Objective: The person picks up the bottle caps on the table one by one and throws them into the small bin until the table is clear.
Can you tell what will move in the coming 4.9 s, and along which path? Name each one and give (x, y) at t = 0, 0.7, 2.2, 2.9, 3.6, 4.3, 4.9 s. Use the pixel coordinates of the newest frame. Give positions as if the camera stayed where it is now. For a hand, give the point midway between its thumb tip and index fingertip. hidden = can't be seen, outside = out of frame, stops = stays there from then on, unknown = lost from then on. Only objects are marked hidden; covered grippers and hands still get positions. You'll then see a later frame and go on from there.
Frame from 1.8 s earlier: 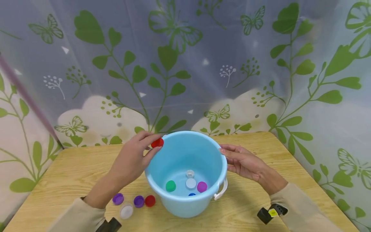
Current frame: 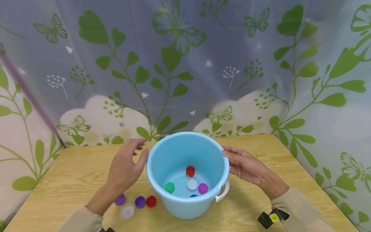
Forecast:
purple bottle cap: (120, 200) (120, 200) (120, 194) (153, 141) (179, 157) (181, 178) (181, 178)
left hand: (149, 145) (129, 181) (129, 191) (158, 142) (185, 158) (183, 156) (151, 140)

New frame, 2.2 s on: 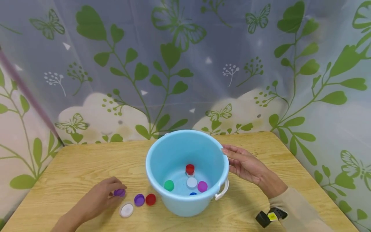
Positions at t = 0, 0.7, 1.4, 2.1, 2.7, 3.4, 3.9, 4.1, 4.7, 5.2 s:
purple bottle cap: (119, 192) (152, 139) (179, 156) (180, 177) stops
white bottle cap: (127, 210) (127, 210) (127, 210) (127, 210) (127, 210) (127, 210) (126, 209) (126, 209) (119, 185) (143, 139)
left hand: (129, 189) (157, 140) (184, 156) (182, 154) (150, 139) (135, 189) (136, 206) (135, 205) (129, 180) (149, 139)

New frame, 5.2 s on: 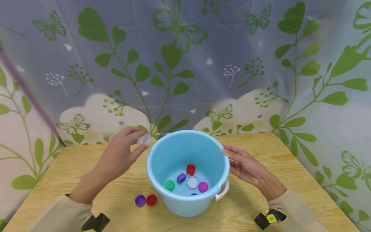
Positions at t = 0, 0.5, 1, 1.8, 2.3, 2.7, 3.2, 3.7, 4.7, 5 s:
white bottle cap: (144, 140) (178, 148) (175, 153) (175, 178) stops
purple bottle cap: (140, 200) (140, 200) (140, 200) (140, 200) (140, 200) (140, 200) (138, 199) (136, 198) (161, 138) (181, 146)
left hand: (150, 140) (182, 147) (182, 151) (145, 152) (147, 191) (147, 196) (146, 195) (145, 193) (167, 140) (185, 148)

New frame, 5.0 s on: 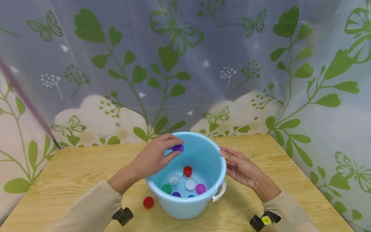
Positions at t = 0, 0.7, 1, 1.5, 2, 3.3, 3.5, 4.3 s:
purple bottle cap: (178, 148) (178, 161) (180, 182) stops
red bottle cap: (148, 202) (148, 202) (148, 202) (148, 202) (148, 202) (133, 174) (129, 153) (173, 149)
left hand: (182, 149) (184, 158) (180, 149) (144, 141) (150, 184) (142, 172) (137, 152) (178, 149)

